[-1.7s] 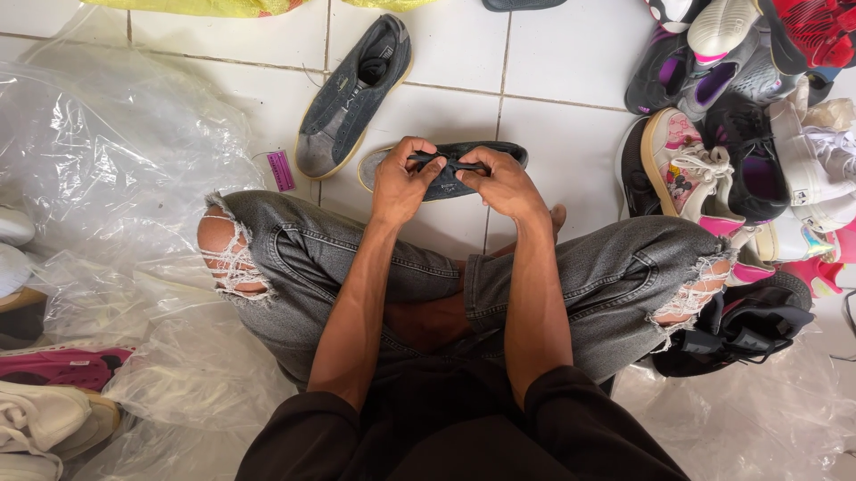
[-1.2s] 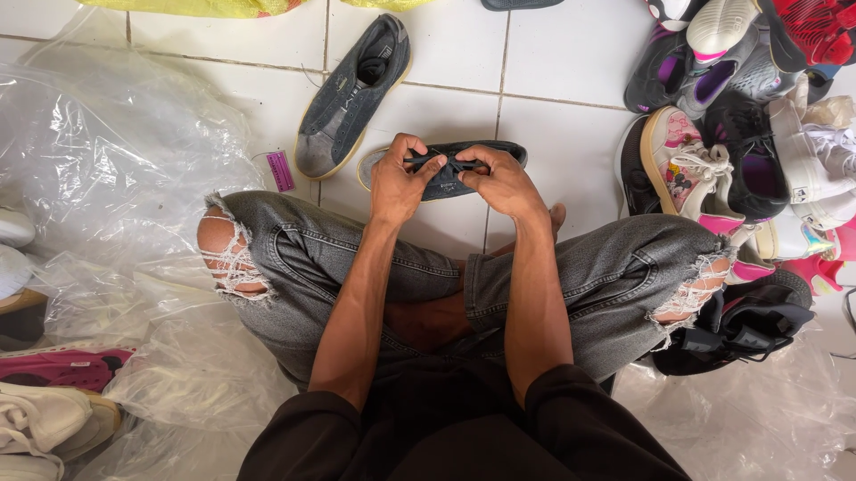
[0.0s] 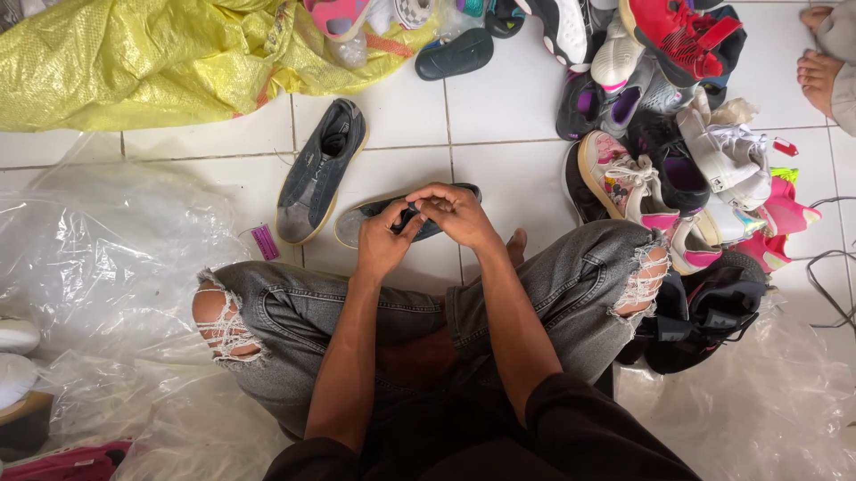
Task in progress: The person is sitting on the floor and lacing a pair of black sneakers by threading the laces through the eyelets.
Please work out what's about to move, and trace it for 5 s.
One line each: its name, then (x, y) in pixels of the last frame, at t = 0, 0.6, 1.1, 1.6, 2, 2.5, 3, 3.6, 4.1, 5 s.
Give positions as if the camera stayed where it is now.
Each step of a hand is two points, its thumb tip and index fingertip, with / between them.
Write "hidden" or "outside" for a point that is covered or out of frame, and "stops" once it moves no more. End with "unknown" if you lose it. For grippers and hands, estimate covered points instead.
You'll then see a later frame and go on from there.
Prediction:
left hand: (421, 214)/(415, 209) (409, 203)/(411, 208) (385, 199)/(393, 192) (388, 204)/(384, 183) (407, 204)/(406, 199) (415, 208)/(416, 201) (409, 205)/(407, 203) (413, 215)/(410, 202) (410, 214)/(414, 207) (410, 212)/(412, 208)

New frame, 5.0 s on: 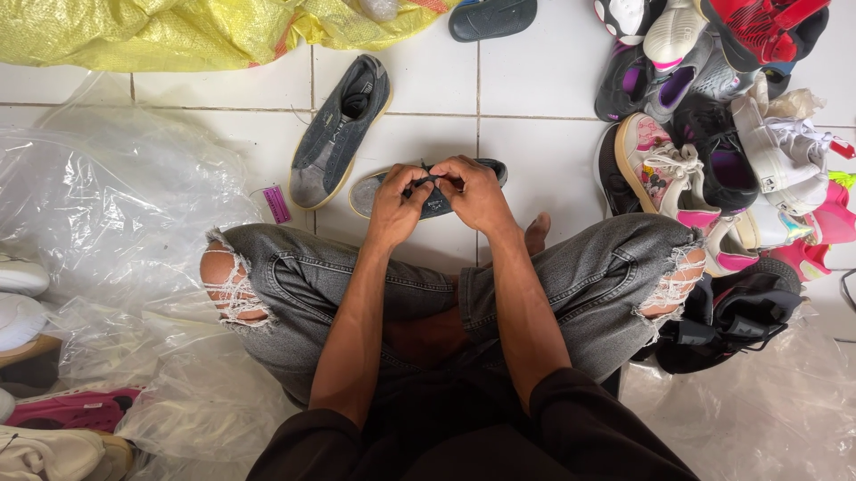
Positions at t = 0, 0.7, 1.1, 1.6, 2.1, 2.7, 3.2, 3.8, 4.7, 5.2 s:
left hand: (427, 183)/(430, 179) (429, 185)/(431, 177) (425, 183)/(433, 178) (418, 178)/(429, 178) (423, 184)/(429, 172) (418, 181)/(421, 172) (405, 177)/(410, 170) (381, 178)/(384, 166) (366, 168)/(367, 154) (379, 185)/(371, 172)
right hand: (440, 182)/(435, 172) (442, 178)/(436, 165) (444, 178)/(441, 163) (435, 190)/(440, 180) (441, 185)/(446, 183) (448, 182)/(450, 181) (439, 192)/(447, 191) (457, 186)/(458, 176) (459, 167)/(469, 155) (465, 161)/(481, 152)

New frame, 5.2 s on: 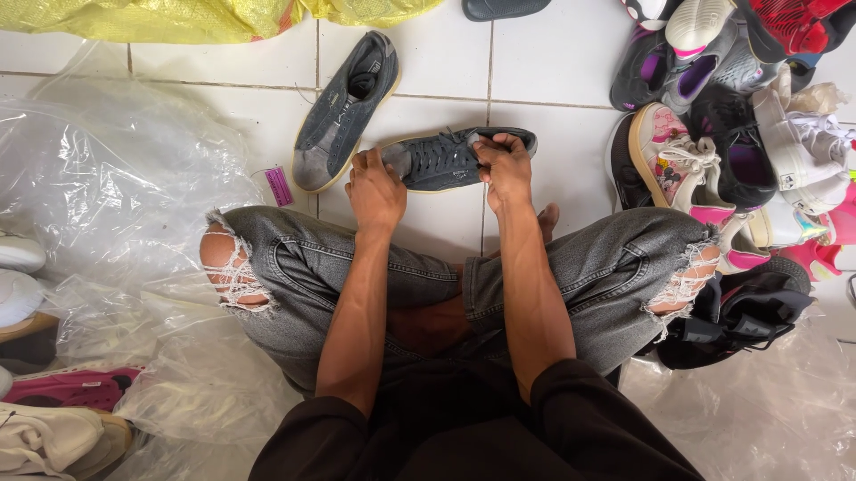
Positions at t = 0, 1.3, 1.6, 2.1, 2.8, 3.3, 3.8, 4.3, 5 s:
black sneaker with grey toe: (447, 159) (499, 123) (499, 124) (518, 116) stops
black sneaker with grey toe: (345, 111) (345, 111) (348, 109) (385, 125) (410, 149) (404, 167) (401, 169) (400, 179) (417, 161)
left hand: (387, 169)/(379, 155) (392, 158)/(383, 142) (355, 172)/(296, 125) (390, 192)/(357, 145) (401, 152)/(393, 114) (401, 166)/(392, 153) (380, 144)/(375, 138) (375, 161)/(377, 150) (374, 141)/(382, 139)
right hand: (477, 146)/(494, 138) (477, 130)/(474, 135) (461, 138)/(458, 146) (471, 138)/(485, 128) (433, 176)/(438, 167) (433, 176)/(435, 180) (431, 172)/(424, 146) (427, 182)/(425, 171) (427, 163)/(426, 129)

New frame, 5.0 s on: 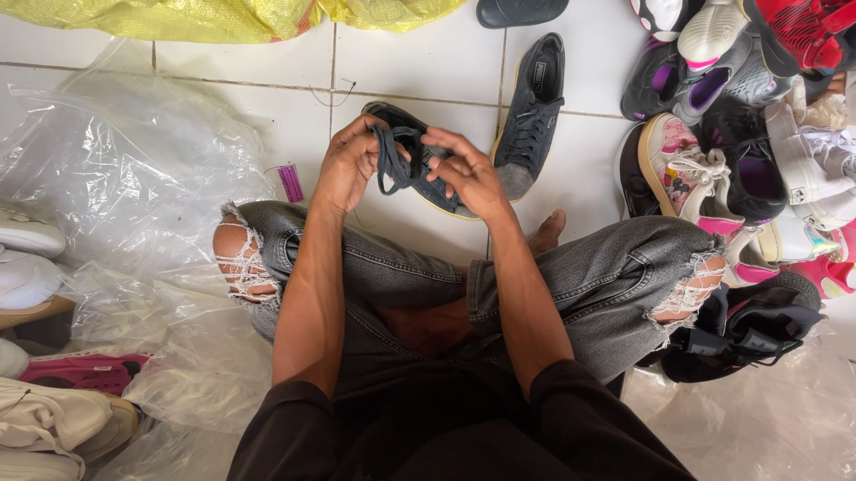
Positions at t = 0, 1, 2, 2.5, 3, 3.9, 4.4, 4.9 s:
black sneaker with grey toe: (425, 162) (425, 162) (425, 162) (425, 162) (425, 162) (425, 162) (418, 144) (417, 129)
black shoelace: (395, 156) (407, 166) (415, 199) (409, 204) (409, 212) (412, 215) (408, 217) (407, 220)
left hand: (381, 138)/(389, 137) (377, 116)/(394, 140) (417, 152)/(420, 179) (413, 150)/(415, 139) (417, 162)/(415, 149) (421, 163)/(423, 155) (414, 168)/(418, 162) (410, 179)/(408, 180)
right hand: (433, 162)/(433, 129) (467, 138)/(467, 153) (453, 152)/(445, 134) (409, 184)/(407, 172) (429, 154)/(425, 140) (429, 156)/(431, 149) (440, 195)/(444, 186) (434, 184)/(427, 169)

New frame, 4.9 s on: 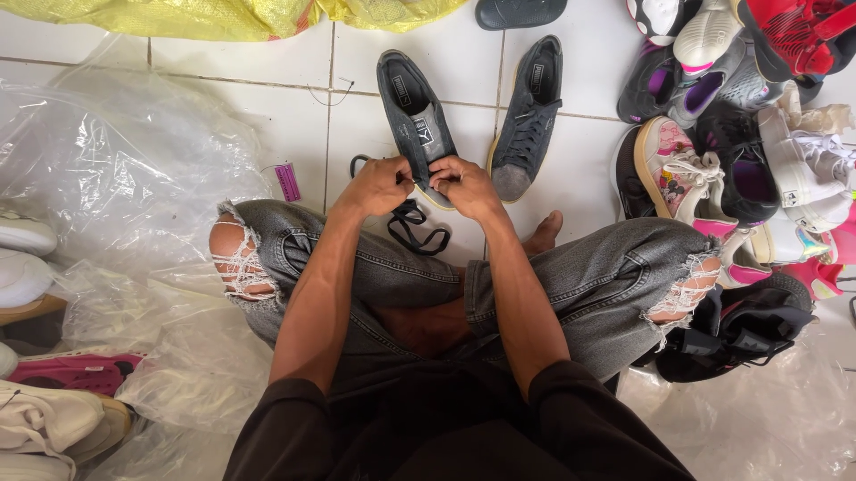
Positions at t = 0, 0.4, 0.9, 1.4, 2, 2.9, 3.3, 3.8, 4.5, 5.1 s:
left hand: (411, 181)/(409, 182) (411, 182)/(411, 183) (416, 180)/(407, 186) (412, 182)/(401, 186) (413, 182)/(405, 186) (408, 183)/(402, 185) (412, 190)/(407, 189) (428, 170)/(432, 161) (425, 177)/(429, 170) (421, 182)/(423, 183)
right hand: (435, 186)/(428, 171) (433, 189)/(421, 176) (440, 193)/(416, 180) (433, 196)/(418, 185) (424, 180)/(420, 180) (476, 146)/(471, 143) (470, 146)/(463, 147) (454, 152)/(449, 152) (448, 181)/(453, 173) (439, 185)/(437, 176)

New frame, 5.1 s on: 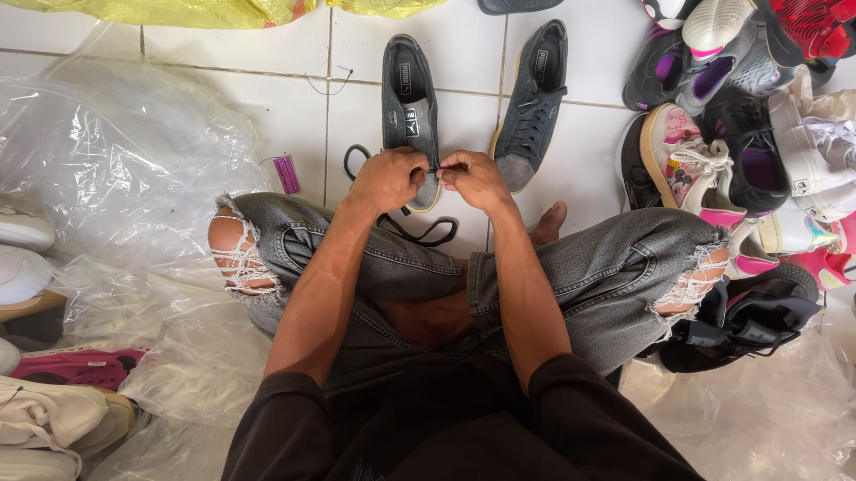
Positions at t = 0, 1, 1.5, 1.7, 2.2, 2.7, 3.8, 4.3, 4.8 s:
left hand: (422, 173)/(424, 174) (425, 165)/(421, 163) (418, 153)/(413, 158) (416, 146)/(411, 151) (404, 153)/(421, 150) (414, 160)/(391, 150) (404, 159)/(401, 158) (403, 172)/(404, 169) (407, 159)/(399, 172)
right hand: (440, 176)/(438, 167) (438, 180)/(433, 176) (453, 168)/(451, 165) (464, 154)/(460, 154) (471, 135)/(467, 138) (426, 177)/(428, 133) (418, 170)/(412, 166) (419, 169)/(419, 170) (426, 169)/(426, 173)

